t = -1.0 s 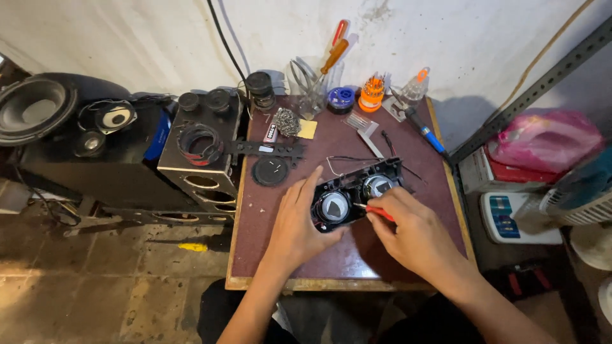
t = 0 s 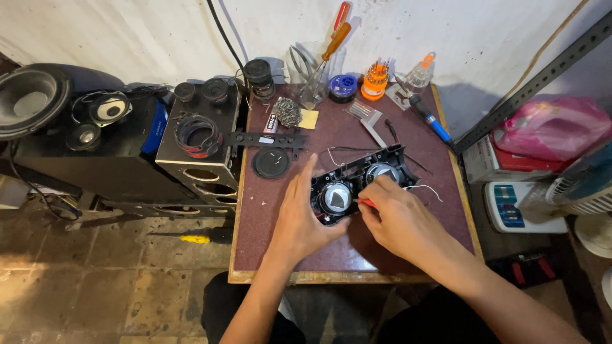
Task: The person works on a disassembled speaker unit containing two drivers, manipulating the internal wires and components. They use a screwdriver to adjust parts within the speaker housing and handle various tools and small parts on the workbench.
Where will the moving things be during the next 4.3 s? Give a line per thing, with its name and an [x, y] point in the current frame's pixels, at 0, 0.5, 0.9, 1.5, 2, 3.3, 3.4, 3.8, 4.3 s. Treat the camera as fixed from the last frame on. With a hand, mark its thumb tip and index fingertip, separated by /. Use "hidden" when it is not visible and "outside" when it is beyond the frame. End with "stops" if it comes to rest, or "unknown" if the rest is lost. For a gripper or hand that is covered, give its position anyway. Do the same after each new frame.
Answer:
left hand: [343, 226]/[313, 155] [345, 225]/[312, 155] [344, 226]/[312, 155] [344, 224]/[327, 180] stops

